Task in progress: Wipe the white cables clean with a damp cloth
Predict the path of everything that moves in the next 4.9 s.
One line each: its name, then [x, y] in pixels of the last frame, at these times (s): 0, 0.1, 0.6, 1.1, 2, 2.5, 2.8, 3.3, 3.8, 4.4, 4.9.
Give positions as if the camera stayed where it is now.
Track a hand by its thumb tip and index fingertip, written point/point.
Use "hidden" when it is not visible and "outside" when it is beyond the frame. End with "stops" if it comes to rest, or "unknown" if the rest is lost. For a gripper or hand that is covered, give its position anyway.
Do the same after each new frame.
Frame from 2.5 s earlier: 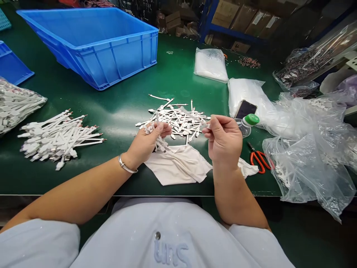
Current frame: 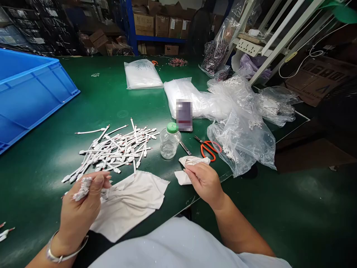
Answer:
bunch of short white cables: [90, 188] [95, 185] [90, 218] [84, 220] [83, 218] [85, 214] [85, 213] [74, 222] [80, 224] [97, 206] [102, 197]
left hand: [104, 176]/[107, 176] [107, 173]/[109, 174] [99, 213]/[118, 191] [87, 196]/[110, 183] [84, 191]/[98, 187] [84, 190]/[100, 173] [85, 189]/[101, 175] [77, 208]/[100, 182] [75, 200]/[103, 178] [61, 187]/[98, 171] [91, 190]/[99, 199]
right hand: [187, 170]/[182, 168] [181, 176]/[175, 174] [97, 240]/[80, 218] [65, 251]/[84, 245] [95, 265]/[114, 237] [176, 116]/[190, 108] [175, 114]/[193, 105] [111, 216]/[110, 196] [57, 255]/[80, 250] [75, 223]/[93, 221] [87, 206]/[100, 196]

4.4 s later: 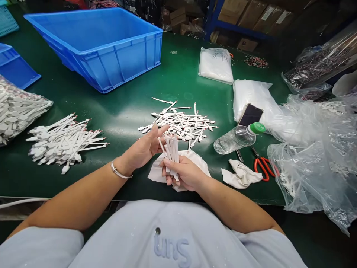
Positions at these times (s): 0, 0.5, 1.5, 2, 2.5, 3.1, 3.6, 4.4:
bunch of short white cables: [172, 156] [175, 152] [175, 149] [172, 152] [165, 146] [164, 145] [165, 145] [167, 142]
left hand: [166, 129]/[177, 131] [174, 142]/[172, 152] [174, 147]/[168, 135] [175, 143]/[177, 141] [163, 132]/[162, 133] [160, 129]/[160, 129] [161, 132]/[164, 132] [158, 130]/[163, 129]
right hand: [163, 159]/[161, 165] [168, 152]/[166, 151] [172, 146]/[168, 148] [166, 152]/[164, 152] [164, 157]/[168, 153] [165, 156]/[170, 153] [168, 152]/[174, 154] [164, 153]/[176, 156]

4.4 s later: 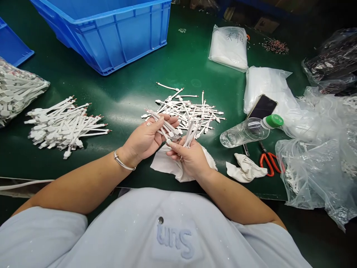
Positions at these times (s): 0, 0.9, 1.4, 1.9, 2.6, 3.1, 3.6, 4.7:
bunch of short white cables: [172, 132] [164, 127] [173, 133] [174, 132] [174, 136] [169, 139] [167, 138] [164, 137]
left hand: [163, 118]/[169, 118] [161, 116]/[168, 116] [162, 117]/[168, 117] [166, 122]/[171, 120] [172, 130]/[179, 124] [176, 131]/[179, 130] [168, 127]/[171, 125] [167, 127]/[171, 122]
right hand: [169, 143]/[181, 146] [185, 132]/[187, 135] [169, 145]/[175, 140] [179, 136]/[179, 135] [175, 136]/[173, 140] [170, 145]/[169, 151] [177, 134]/[180, 144] [205, 147]/[203, 150]

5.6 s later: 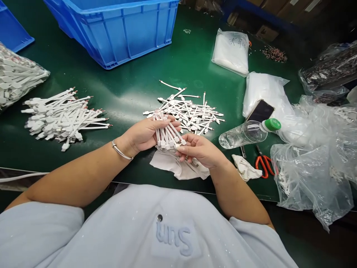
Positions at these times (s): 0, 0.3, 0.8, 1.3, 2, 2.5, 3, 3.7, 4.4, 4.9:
bunch of short white cables: [168, 135] [168, 135] [168, 137] [172, 135] [173, 133] [171, 132] [169, 128] [185, 142] [173, 149] [180, 139]
left hand: [169, 123]/[174, 119] [170, 124]/[174, 120] [171, 125]/[176, 123] [172, 123]/[179, 122] [171, 119]/[177, 118] [168, 118]/[176, 117] [168, 114]/[177, 115] [188, 162]/[187, 113] [183, 137]/[182, 124] [176, 119]/[174, 117]
right hand: [177, 148]/[179, 145] [176, 146]/[178, 143] [181, 136]/[182, 144] [176, 141]/[176, 138] [175, 146]/[180, 130] [181, 142]/[181, 141] [188, 133]/[190, 156] [174, 154]/[168, 151] [164, 168]/[161, 167] [171, 148]/[162, 149]

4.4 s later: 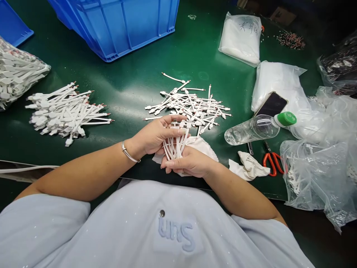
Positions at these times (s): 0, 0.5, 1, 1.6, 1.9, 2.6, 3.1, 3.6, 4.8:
bunch of short white cables: [175, 145] [183, 135] [183, 134] [182, 134] [183, 135] [182, 138] [181, 137] [181, 137] [175, 137]
left hand: [186, 132]/[185, 118] [179, 113]/[176, 111] [182, 118]/[172, 120] [177, 119]/[175, 119] [181, 120]/[176, 119] [182, 123]/[179, 123] [178, 118]/[178, 111] [177, 109]/[177, 109] [153, 86]/[149, 79]
right hand: [166, 164]/[163, 163] [173, 144]/[164, 145] [173, 143]/[168, 144] [173, 146]/[168, 142] [173, 148]/[170, 147] [172, 151]/[168, 150] [172, 150]/[168, 145] [172, 151]/[167, 142] [171, 150]/[169, 155]

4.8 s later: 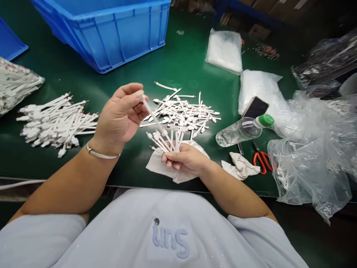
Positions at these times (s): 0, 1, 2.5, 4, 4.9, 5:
bunch of short white cables: [168, 143] [176, 139] [172, 140] [169, 143] [170, 140] [171, 140]
left hand: [145, 97]/[141, 92] [175, 129]/[173, 133] [164, 108]/[174, 127] [171, 127]/[165, 126] [167, 122]/[163, 124] [167, 122]/[163, 124]
right hand: [165, 155]/[164, 161] [169, 152]/[164, 151] [165, 156]/[161, 158] [165, 161]/[159, 152] [167, 155]/[162, 147] [167, 155]/[162, 146]

